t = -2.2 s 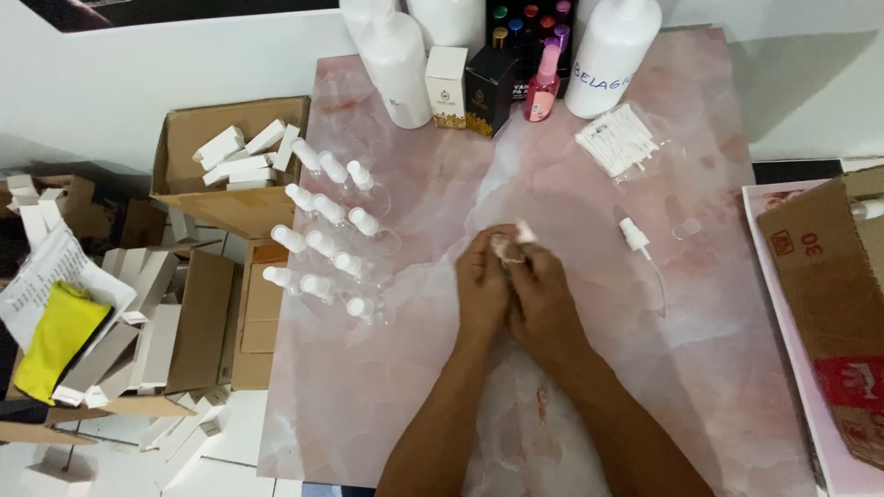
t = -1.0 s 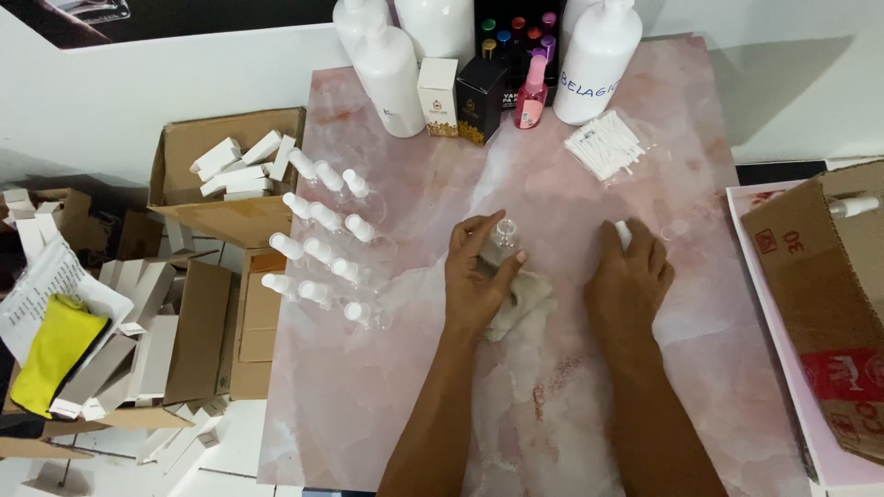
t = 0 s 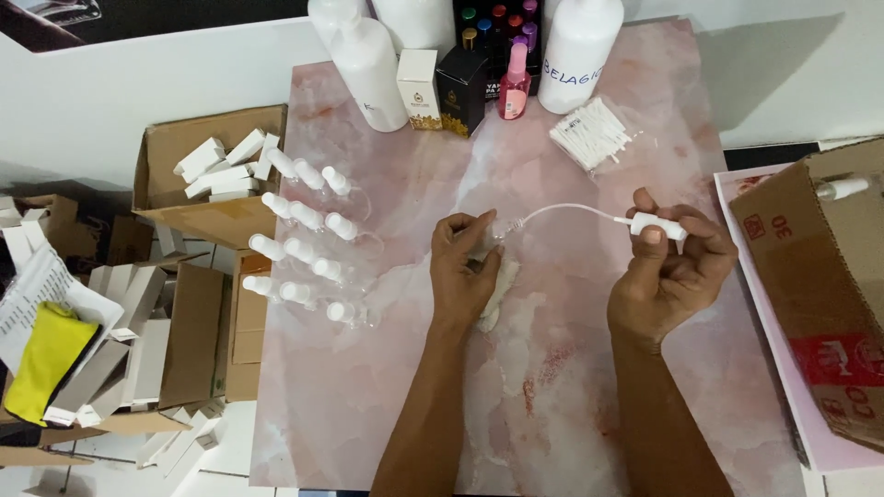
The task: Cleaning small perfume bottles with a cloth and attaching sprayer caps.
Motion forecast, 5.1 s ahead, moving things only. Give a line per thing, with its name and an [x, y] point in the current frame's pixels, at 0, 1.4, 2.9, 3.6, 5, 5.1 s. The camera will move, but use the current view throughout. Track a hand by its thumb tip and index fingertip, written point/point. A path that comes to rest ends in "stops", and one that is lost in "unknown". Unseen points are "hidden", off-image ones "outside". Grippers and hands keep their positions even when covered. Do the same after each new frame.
small clear perfume bottle: [490, 240] [498, 249] [488, 254] [515, 255] [483, 247] [482, 249]
white sprayer cap with tube: [656, 228] [579, 211] [551, 227] [544, 233] [489, 215] [491, 215]
left hand: [495, 250]/[493, 214] [520, 258]/[510, 231] [476, 223]/[499, 240] [537, 266]/[526, 232] [500, 250]/[493, 219] [503, 251]/[495, 219]
right hand: [655, 227]/[682, 223] [588, 215]/[596, 190] [555, 232]/[565, 208] [572, 246]/[593, 196] [475, 243]/[480, 194] [483, 231]/[480, 193]

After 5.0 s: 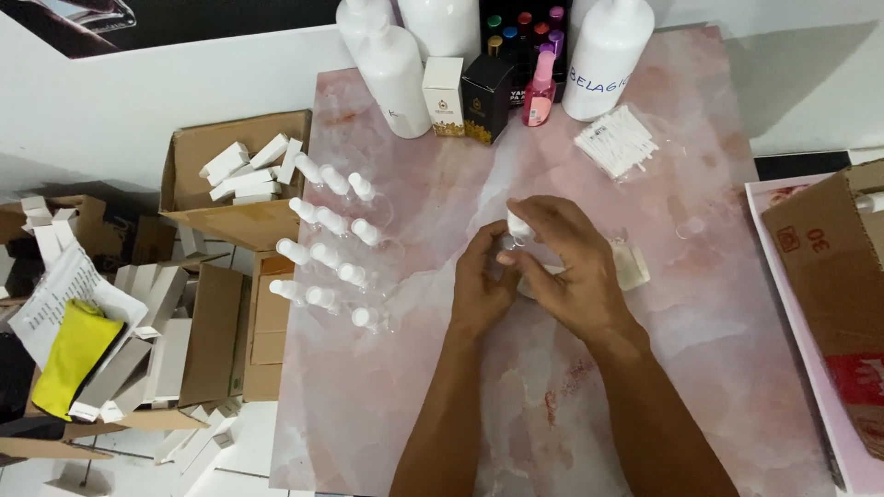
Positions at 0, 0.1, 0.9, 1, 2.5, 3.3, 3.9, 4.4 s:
white sprayer cap with tube: [518, 224] [519, 223] [533, 227] [528, 228] [517, 234] [516, 237] stops
left hand: [523, 258]/[517, 226] [527, 259]/[519, 227] [531, 259]/[521, 226] [530, 258]/[519, 224] [525, 261]/[512, 229] [525, 270]/[516, 227] [522, 271]/[516, 227] [521, 266]/[503, 238]
right hand: [502, 251]/[509, 202] [510, 239]/[509, 201] [528, 235]/[529, 210] [525, 235]/[523, 212] [495, 242]/[515, 232] [497, 245]/[514, 238] [493, 248]/[509, 237] [491, 251]/[509, 240]

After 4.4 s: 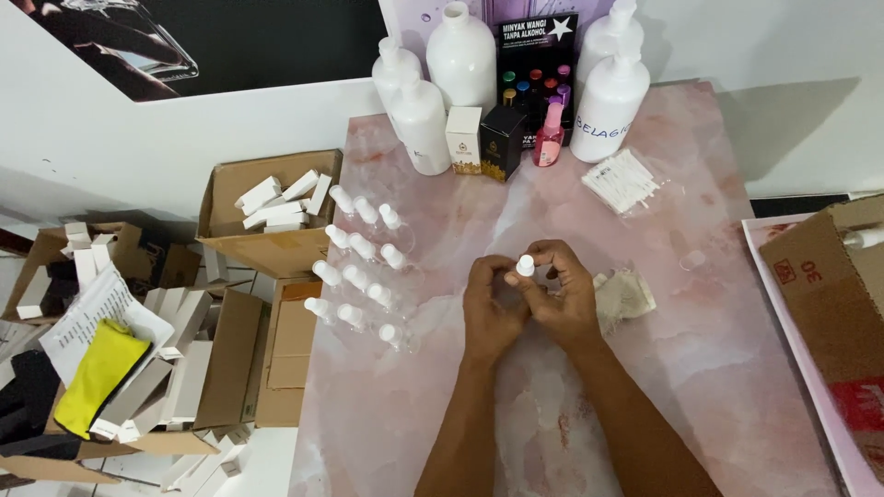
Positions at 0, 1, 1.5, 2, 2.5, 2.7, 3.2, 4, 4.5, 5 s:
small clear perfume bottle: [512, 290] [491, 265] [505, 274] [484, 272] [526, 288] [536, 306] [560, 295] [533, 309] [546, 296] [551, 294]
white sprayer cap with tube: [525, 266] [485, 235] [511, 242] [480, 241] [533, 249] hidden hidden hidden hidden hidden
cream cleaning cloth: [622, 297] [569, 314] [562, 274] [544, 281] [561, 265] [551, 255] [591, 254] [559, 260] [571, 250] [582, 245]
left hand: [533, 290]/[516, 263] [499, 264]/[489, 239] [524, 267]/[513, 243] [508, 264]/[496, 249] [513, 258]/[523, 259] [528, 274]/[538, 289] [568, 299]/[576, 277] [534, 276]/[542, 286] [567, 294]/[553, 279] [571, 289]/[553, 271]
right hand: [506, 275]/[522, 265] [574, 347]/[582, 306] [574, 251]/[570, 254] [561, 269]/[561, 268] [601, 237]/[564, 244] [545, 264]/[546, 258] [615, 244]/[590, 250] [558, 260]/[543, 253] [572, 244]/[560, 251] [597, 241]/[569, 232]

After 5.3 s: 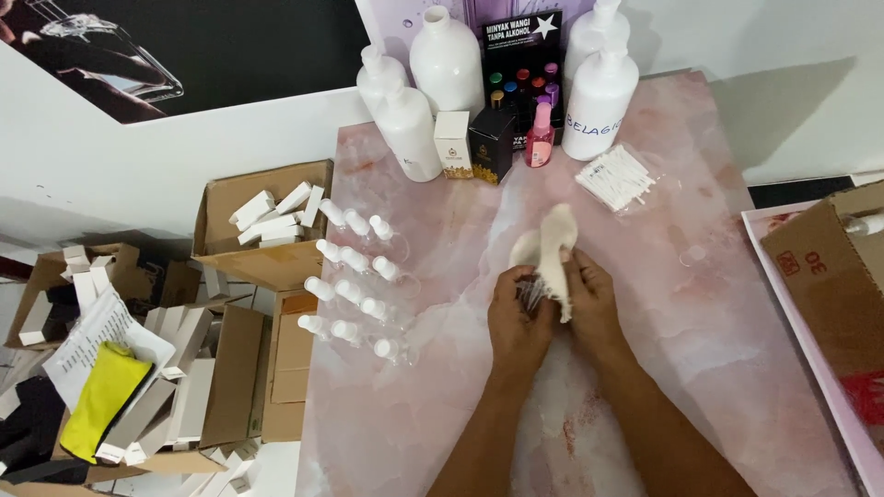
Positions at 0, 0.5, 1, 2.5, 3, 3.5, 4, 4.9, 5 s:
small clear perfume bottle: [535, 295] [543, 314] [529, 308] [544, 291] [542, 297] [529, 298] [537, 310] [538, 303] [535, 316]
cream cleaning cloth: [551, 251] [547, 270] [547, 251] [545, 238] [541, 235] [540, 242] [548, 259] [549, 253] [554, 259]
left hand: [546, 296]/[529, 269] [549, 288]/[545, 295] [528, 273]/[534, 279] [551, 277]/[545, 272] [544, 274]/[547, 266] [523, 270]/[540, 277] [532, 270]/[547, 278] [531, 269]/[541, 288] [539, 278]/[543, 301]
right hand: [567, 253]/[548, 252] [573, 255]/[552, 268] [549, 262]/[552, 233] [556, 245]/[546, 250] [542, 254]/[538, 232] [541, 267]/[529, 246] [545, 266]/[551, 282] [551, 275]/[539, 286] [561, 299]/[558, 296]

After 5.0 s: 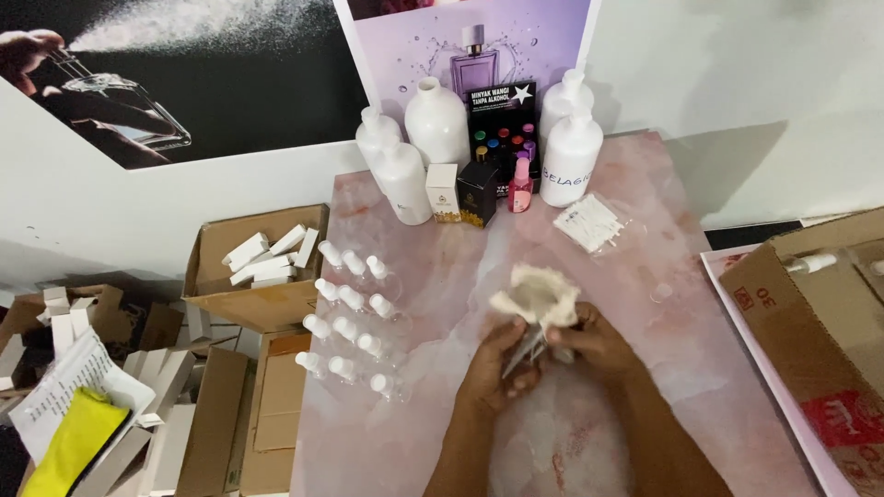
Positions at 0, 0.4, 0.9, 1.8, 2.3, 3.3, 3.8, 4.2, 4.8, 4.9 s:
small clear perfume bottle: [524, 351] [542, 338] [555, 330] [538, 332] [525, 324] [530, 345] [538, 334] [499, 305] [483, 308] [485, 308]
white sprayer cap with tube: hidden hidden [568, 299] hidden hidden hidden [539, 285] [492, 274] stops
cream cleaning cloth: [539, 297] [535, 287] [542, 289] [541, 287] [545, 285] [539, 296] [532, 286] [524, 311] [517, 321] [537, 313]
left hand: [525, 315]/[530, 337] [540, 314]/[541, 320] [543, 324]/[551, 318] [530, 310]/[535, 312] [549, 326]/[529, 304] [524, 302]/[540, 345] [532, 316]/[542, 320] [493, 306]/[473, 283] [501, 307]/[475, 287] [502, 307]/[478, 287]
right hand: [547, 334]/[544, 332] [537, 308]/[530, 323] [600, 282]/[560, 317] [554, 296]/[536, 315] [544, 296]/[541, 295] [558, 302]/[544, 301] [552, 301]/[539, 322] [516, 325]/[495, 322] [519, 315]/[513, 360] [550, 307]/[534, 340]

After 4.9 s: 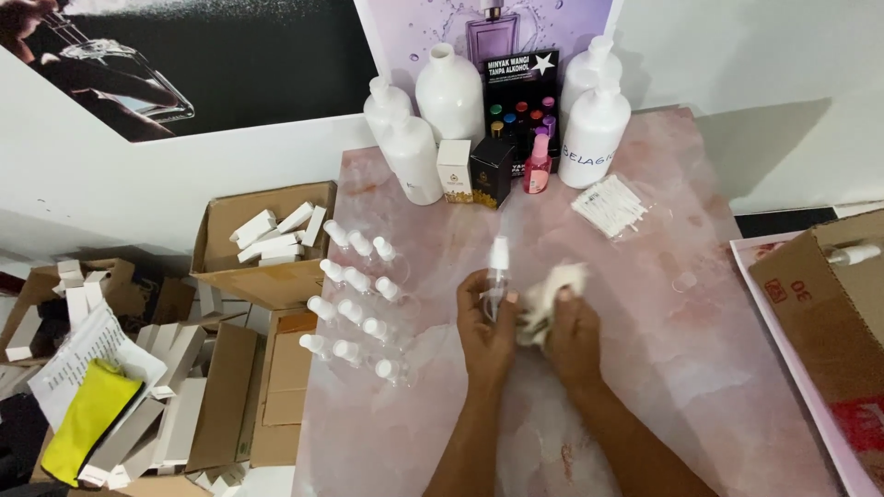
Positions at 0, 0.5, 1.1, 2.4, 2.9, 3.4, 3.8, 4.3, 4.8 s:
small clear perfume bottle: [495, 294] [537, 330] [552, 324] [512, 308] [519, 306] [523, 305] [485, 301] stops
white sprayer cap with tube: [499, 254] hidden hidden [506, 271] [510, 273] [533, 273] [484, 275] [478, 271] [474, 282]
cream cleaning cloth: [550, 300] [552, 288] [574, 279] [532, 294] [556, 281] [552, 284] [533, 287] [525, 296] [676, 243]
left hand: [513, 293]/[488, 271] [529, 303]/[547, 325] [570, 321]/[564, 320] [533, 303]/[509, 276] [542, 317]/[511, 281] [544, 312]/[512, 277] [509, 299]/[476, 273] [499, 297]/[468, 269] [497, 309]/[435, 287]
right hand: [563, 294]/[545, 328] [563, 291]/[549, 301] [582, 272]/[566, 277] [539, 302]/[511, 299] [559, 290]/[546, 319] [544, 298]/[543, 323] [540, 293]/[532, 319] [527, 302]/[524, 320] [679, 283]/[685, 250]

